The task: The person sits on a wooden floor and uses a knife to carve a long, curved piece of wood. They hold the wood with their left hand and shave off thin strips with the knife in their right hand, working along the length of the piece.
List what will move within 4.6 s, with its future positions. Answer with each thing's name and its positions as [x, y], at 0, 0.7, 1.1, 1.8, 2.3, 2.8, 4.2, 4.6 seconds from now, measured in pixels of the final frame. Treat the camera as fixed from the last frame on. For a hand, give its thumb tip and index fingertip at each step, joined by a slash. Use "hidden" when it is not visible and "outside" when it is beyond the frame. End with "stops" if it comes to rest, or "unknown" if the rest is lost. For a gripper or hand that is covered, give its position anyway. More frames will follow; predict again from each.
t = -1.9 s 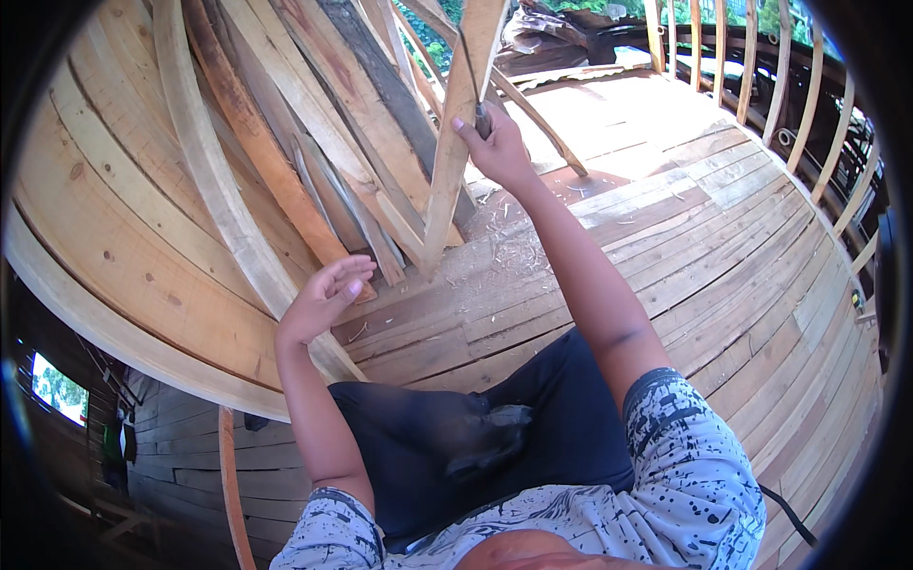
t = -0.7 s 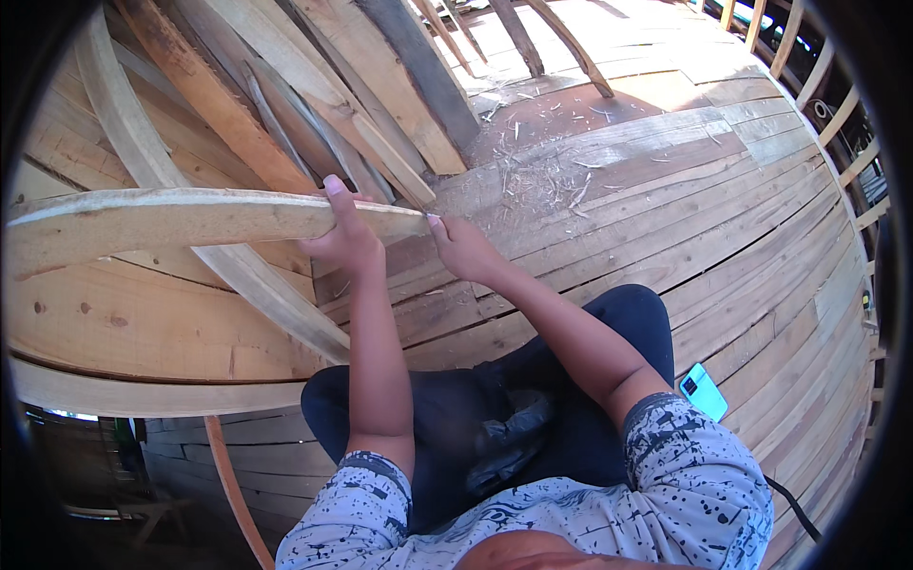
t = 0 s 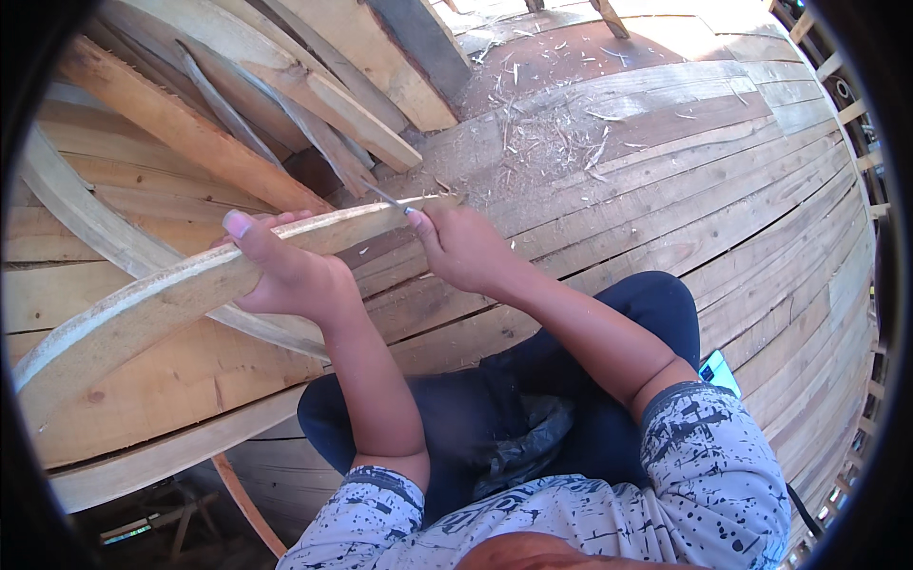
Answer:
dark-handled knife: [402, 208] [410, 198] [427, 195] [459, 188] [442, 202] [452, 195] [444, 210] [485, 172]
left hand: [230, 207]/[255, 225] [228, 206]/[241, 226] [231, 206]/[245, 226] [240, 206]/[252, 220] [239, 208]/[233, 235] [232, 210]/[233, 232] [235, 214]/[230, 229] [226, 216]/[221, 238]
right hand: [418, 210]/[432, 226] [424, 205]/[442, 220] [432, 202]/[447, 213] [464, 196]/[470, 218] [451, 201]/[460, 220] [464, 206]/[474, 218] [445, 206]/[469, 237] [476, 155]/[497, 196]

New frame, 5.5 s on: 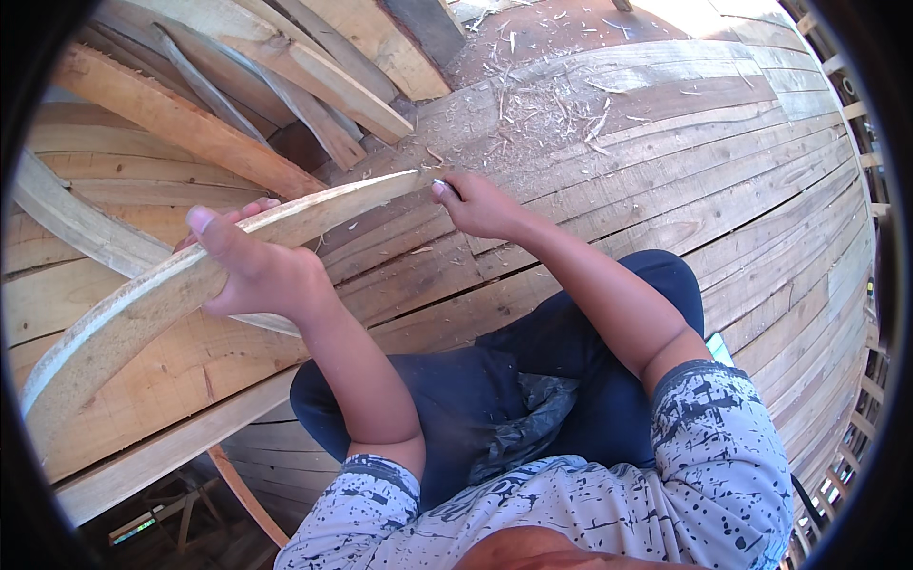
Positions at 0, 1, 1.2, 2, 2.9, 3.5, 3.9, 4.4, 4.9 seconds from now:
long pale wooden slat: [197, 274] [200, 269] [196, 269] [193, 222] [180, 68] [192, 273] stops
dark-handled knife: [435, 181] [436, 176] [435, 176] [441, 165] [453, 142] [431, 172] [427, 176] [431, 162] [443, 190]
left hand: [201, 207]/[204, 227] [202, 202]/[209, 228] [200, 204]/[209, 224] [215, 157]/[208, 178] [271, 35]/[199, 52] [199, 212]/[200, 230] [186, 223]/[205, 238] [187, 213]/[202, 229] [187, 213]/[197, 226]
right hand: [433, 189]/[442, 199] [436, 183]/[451, 205] [438, 184]/[453, 202] [446, 176]/[462, 181] [472, 154]/[484, 145] [446, 174]/[451, 175] [438, 179]/[463, 205] [436, 172]/[446, 180] [440, 196]/[449, 196]

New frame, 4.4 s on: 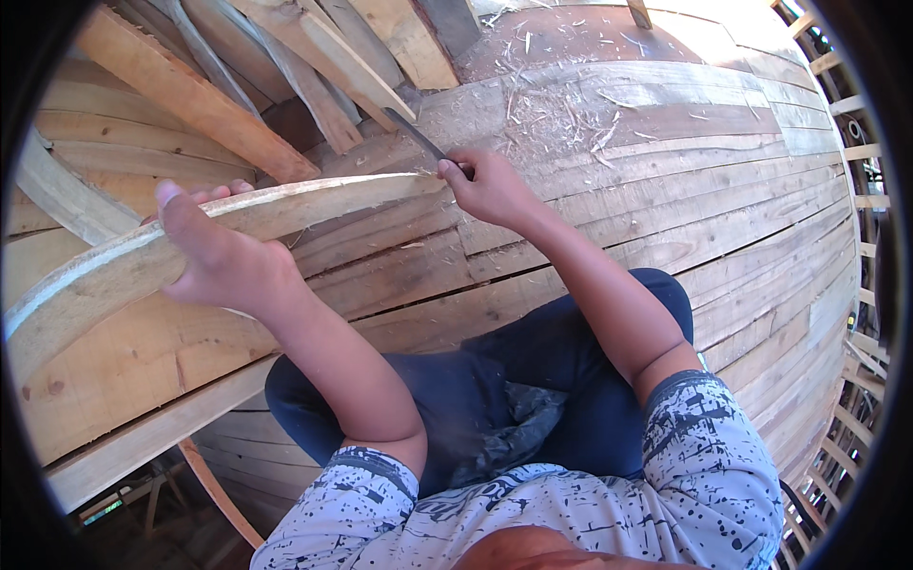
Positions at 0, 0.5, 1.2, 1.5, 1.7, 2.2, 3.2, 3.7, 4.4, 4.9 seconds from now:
dark-handled knife: [438, 154] [447, 185] [440, 175] [435, 175] [430, 173] [449, 189] [453, 195] [440, 172] [424, 188] [425, 200]
left hand: [170, 182]/[186, 202] [171, 183]/[180, 199] [178, 174]/[187, 194] [174, 177]/[183, 194] [176, 178]/[182, 193] [183, 167]/[173, 190] [193, 168]/[178, 196] [187, 167]/[179, 195] [175, 178]/[181, 191] [173, 177]/[178, 191]
right hand: [444, 165]/[451, 174] [444, 191]/[452, 191] [443, 181]/[453, 199] [445, 181]/[453, 190] [443, 180]/[454, 188] [439, 182]/[452, 202] [435, 180]/[439, 198] [445, 178]/[467, 190] [441, 187]/[487, 208] [443, 200]/[483, 215]

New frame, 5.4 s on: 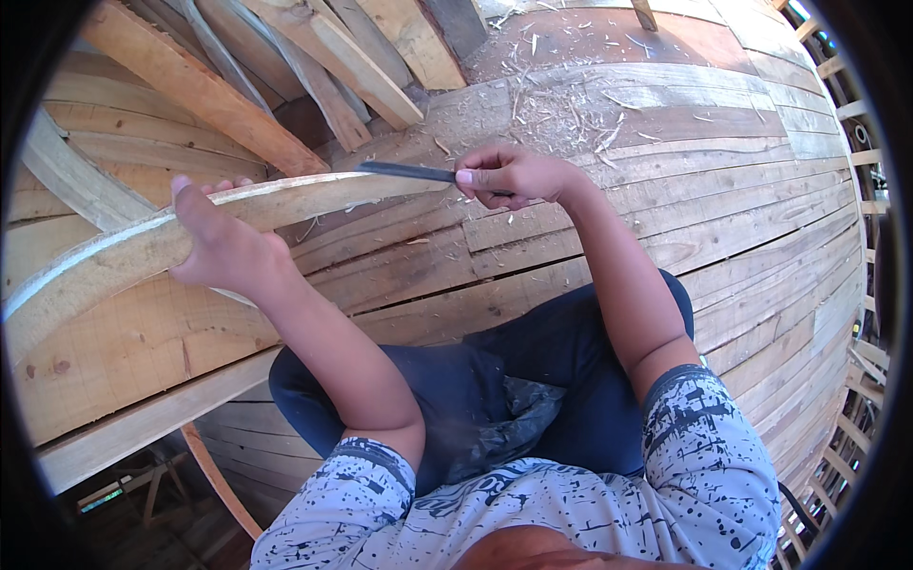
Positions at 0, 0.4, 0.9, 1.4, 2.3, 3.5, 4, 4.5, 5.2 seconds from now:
long pale wooden slat: [171, 238] [179, 236] [182, 235] [188, 233] [197, 213] [193, 196] [181, 219] [178, 240] [182, 241]
dark-handled knife: [442, 175] [440, 165] [438, 162] [442, 159] [434, 151] [429, 149] [436, 159] [493, 124] [500, 146]
left hand: [182, 175]/[182, 190] [196, 173]/[187, 192] [205, 171]/[198, 194] [207, 164]/[198, 183] [220, 144]/[200, 170] [220, 130]/[194, 153] [199, 162]/[183, 184] [189, 203]/[178, 201] [198, 220]/[177, 213]
right hand: [455, 176]/[471, 200] [450, 165]/[458, 188] [431, 167]/[463, 197] [437, 167]/[460, 175] [439, 162]/[455, 175] [438, 159]/[444, 169] [428, 169]/[454, 176] [490, 134]/[504, 133] [426, 182]/[429, 167]

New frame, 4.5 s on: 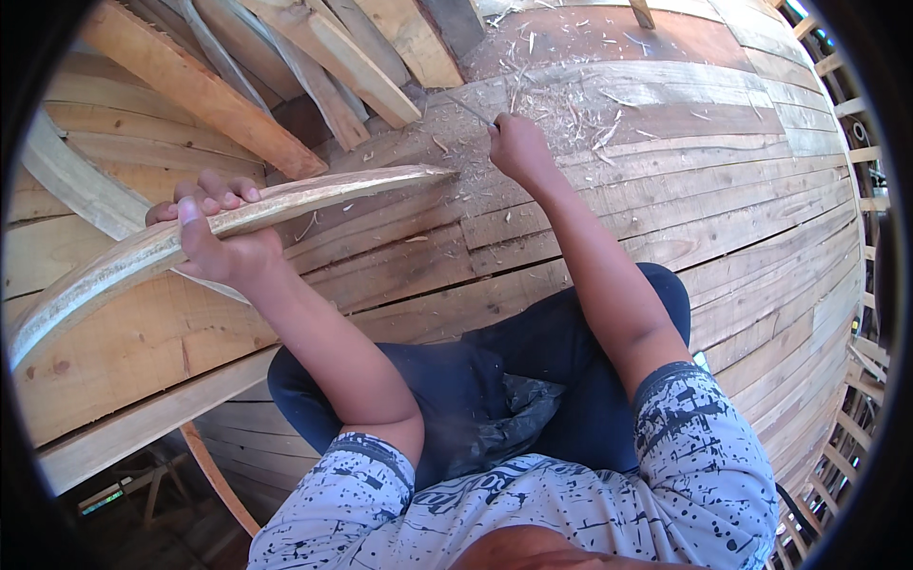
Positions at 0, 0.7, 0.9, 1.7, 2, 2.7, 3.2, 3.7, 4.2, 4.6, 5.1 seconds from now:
long pale wooden slat: [177, 239] [181, 240] [184, 232] [190, 230] [196, 225] [205, 199] [198, 202] [190, 219] [193, 213] [184, 225] [184, 229]
dark-handled knife: [488, 123] [494, 144] stops
left hand: [188, 203]/[177, 201] [196, 218]/[176, 212] [201, 194]/[177, 199] [210, 181]/[184, 195] [213, 178]/[187, 190] [228, 140]/[197, 158] [218, 155]/[187, 168] [207, 178]/[179, 190] [208, 168]/[183, 180] [194, 182]/[174, 193] [191, 190]/[172, 200]
right hand: [485, 133]/[499, 132] [422, 181]/[424, 166] [427, 178]/[428, 166] [431, 173]/[431, 170] [431, 170]/[435, 168] [434, 160]/[454, 174] [435, 160]/[448, 171] [425, 163]/[438, 170] [434, 156]/[453, 177] [421, 167]/[442, 178] [427, 173]/[443, 171]

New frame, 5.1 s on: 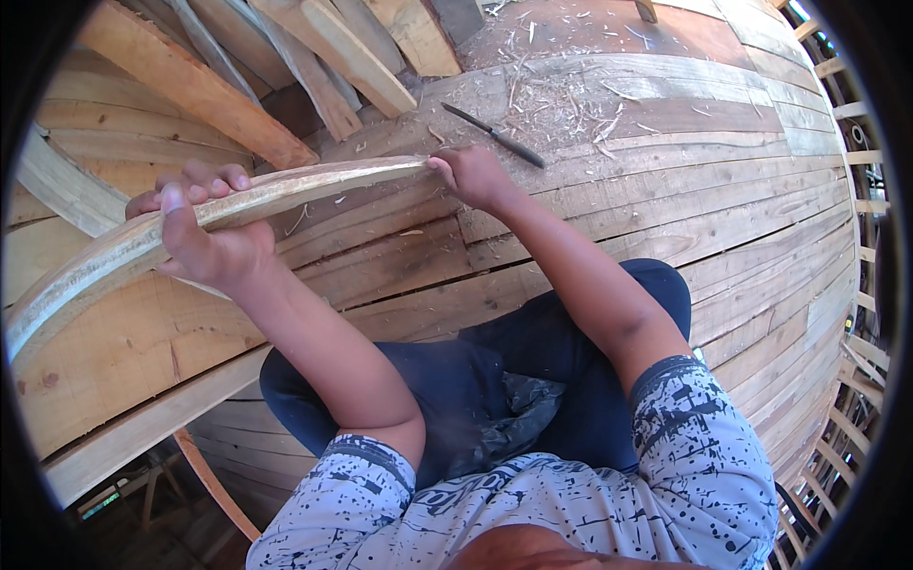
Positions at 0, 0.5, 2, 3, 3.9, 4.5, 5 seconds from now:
long pale wooden slat: [165, 231] [162, 232] [167, 240] [165, 241] [167, 226] [115, 241] [186, 397]
dark-handled knife: [495, 134] [495, 134] [495, 134] [495, 134] [498, 139] [450, 161] [435, 251]
left hand: [172, 187]/[153, 199] [167, 191]/[159, 206] [166, 207]/[160, 215] [175, 207]/[164, 211] [218, 161]/[195, 182] [221, 163]/[218, 176] [301, 286]/[263, 297]
right hand: [424, 164]/[440, 162] [423, 165]/[440, 167] [444, 167]/[428, 147] [451, 197]/[456, 206] [511, 154]/[522, 144] [447, 169]/[453, 165] [419, 188]/[390, 234]

